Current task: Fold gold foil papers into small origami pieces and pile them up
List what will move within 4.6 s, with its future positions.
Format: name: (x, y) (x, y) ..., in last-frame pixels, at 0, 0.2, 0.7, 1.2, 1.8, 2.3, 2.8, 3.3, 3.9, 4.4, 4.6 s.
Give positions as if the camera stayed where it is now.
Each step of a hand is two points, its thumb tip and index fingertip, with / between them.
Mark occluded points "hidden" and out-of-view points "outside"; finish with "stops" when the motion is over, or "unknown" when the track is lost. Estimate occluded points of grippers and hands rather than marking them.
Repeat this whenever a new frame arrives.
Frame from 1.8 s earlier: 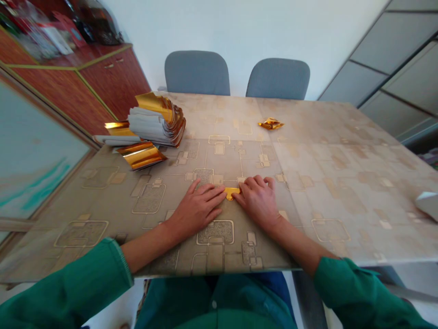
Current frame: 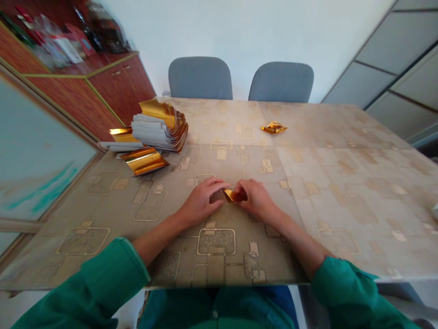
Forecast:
left hand: (223, 198)/(230, 186) (229, 193)/(228, 180) (231, 189)/(227, 188) (229, 189)/(225, 188) (228, 190)/(231, 190) (233, 198)/(228, 193) (230, 188)/(225, 189) (229, 190)/(219, 183) (225, 184)/(222, 183) (228, 190)/(223, 190) (230, 190)/(232, 192)
right hand: (236, 199)/(237, 196) (238, 196)/(239, 192) (231, 195)/(236, 190) (237, 185)/(230, 194) (235, 183)/(232, 188) (230, 190)/(228, 185) (227, 192)/(230, 182) (228, 191)/(229, 186) (229, 191)/(234, 188) (228, 192)/(232, 187) (229, 192)/(229, 189)

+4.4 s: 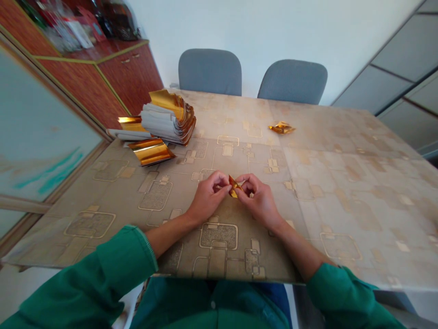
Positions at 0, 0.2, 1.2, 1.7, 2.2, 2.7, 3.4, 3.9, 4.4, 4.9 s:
left hand: (234, 186)/(229, 186) (236, 186)/(237, 188) (235, 184)/(231, 187) (234, 183)/(229, 186) (235, 186)/(231, 188) (235, 186)/(231, 189) (233, 188)/(230, 182) (232, 186)/(227, 183) (236, 199)/(238, 200) (234, 195)/(235, 196)
right hand: (234, 189)/(237, 184) (234, 189)/(235, 185) (229, 193)/(234, 185) (234, 188)/(236, 183) (234, 188)/(236, 183) (235, 187)/(236, 183) (235, 192)/(233, 182) (238, 190)/(233, 194) (241, 187)/(236, 192) (244, 195)/(235, 196)

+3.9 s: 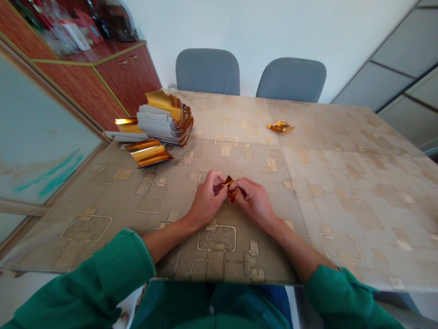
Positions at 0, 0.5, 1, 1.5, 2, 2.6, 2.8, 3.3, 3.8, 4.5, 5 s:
small folded gold foil piece: (230, 188) (235, 185) (234, 183) (233, 182) (234, 180) (233, 180) (233, 182) (232, 184) (233, 185) (234, 190) (235, 178)
left hand: (230, 187)/(225, 183) (234, 200)/(236, 200) (232, 195)/(233, 197) (232, 194)/(233, 193) (233, 195)/(235, 192) (230, 191)/(232, 193) (231, 192)/(232, 194) (232, 193)/(231, 195) (231, 195)/(232, 196) (230, 198)/(231, 200) (225, 187)/(227, 171)
right hand: (236, 191)/(231, 195) (239, 188)/(234, 192) (242, 196)/(233, 197) (237, 194)/(236, 197) (238, 192)/(237, 196) (237, 192)/(236, 196) (236, 194)/(233, 194) (236, 194)/(235, 195) (234, 196)/(237, 200) (249, 192)/(238, 185) (243, 185)/(243, 185)

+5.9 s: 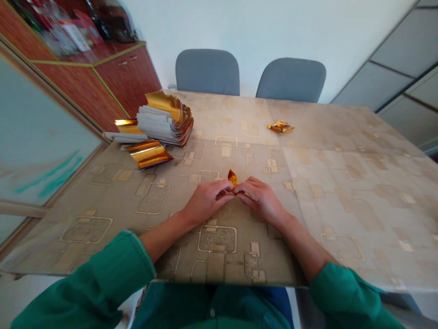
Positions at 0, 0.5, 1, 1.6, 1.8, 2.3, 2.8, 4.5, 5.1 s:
small folded gold foil piece: (233, 180) (235, 183) (232, 181) (235, 181) (234, 183) (228, 185) (227, 185) (308, 141) (291, 132)
left hand: (233, 196)/(233, 194) (230, 196)/(232, 195) (232, 192)/(232, 195) (231, 194)/(230, 185) (228, 183)/(224, 167) (236, 193)/(229, 184) (235, 190)/(229, 183) (230, 195)/(234, 186) (228, 196)/(234, 188)
right hand: (236, 195)/(234, 197) (238, 193)/(237, 198) (238, 194)/(235, 195) (240, 192)/(239, 196) (240, 194)/(237, 198) (235, 198)/(232, 202) (237, 190)/(236, 190) (307, 139)/(308, 138) (297, 132)/(295, 133)

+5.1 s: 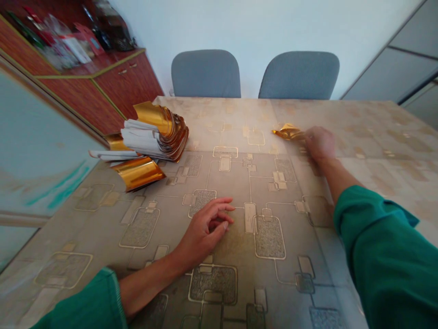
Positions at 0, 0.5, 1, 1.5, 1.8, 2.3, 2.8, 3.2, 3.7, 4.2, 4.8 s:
small folded gold foil piece: (301, 136) (296, 134) (307, 133) (317, 132) (306, 131) (305, 129) (310, 131) stops
gold foil sheet with white back: (140, 173) (140, 173) (140, 173) (140, 173) (140, 173) (140, 173) (143, 171) (145, 171) (144, 169) (178, 173) (248, 211)
right hand: (308, 136)/(305, 137) (297, 136)/(298, 132) unknown

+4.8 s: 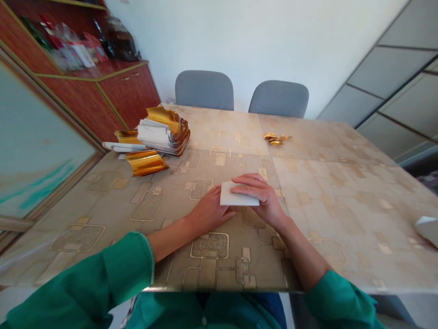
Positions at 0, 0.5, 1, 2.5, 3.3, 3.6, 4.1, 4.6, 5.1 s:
left hand: (234, 210)/(238, 196) (228, 227)/(234, 210) (225, 208)/(234, 185) (241, 235)/(241, 204) (232, 237)/(237, 204) (228, 224)/(231, 207) (231, 206)/(233, 201) (227, 197)/(229, 201) (227, 200)/(226, 199)
right hand: (239, 196)/(231, 193) (243, 218)/(231, 213) (238, 191)/(240, 196) (246, 181)/(246, 181) (245, 216)/(237, 207) (243, 210)/(239, 209) (241, 192)/(235, 190) (241, 198)/(238, 198) (239, 198)/(235, 199)

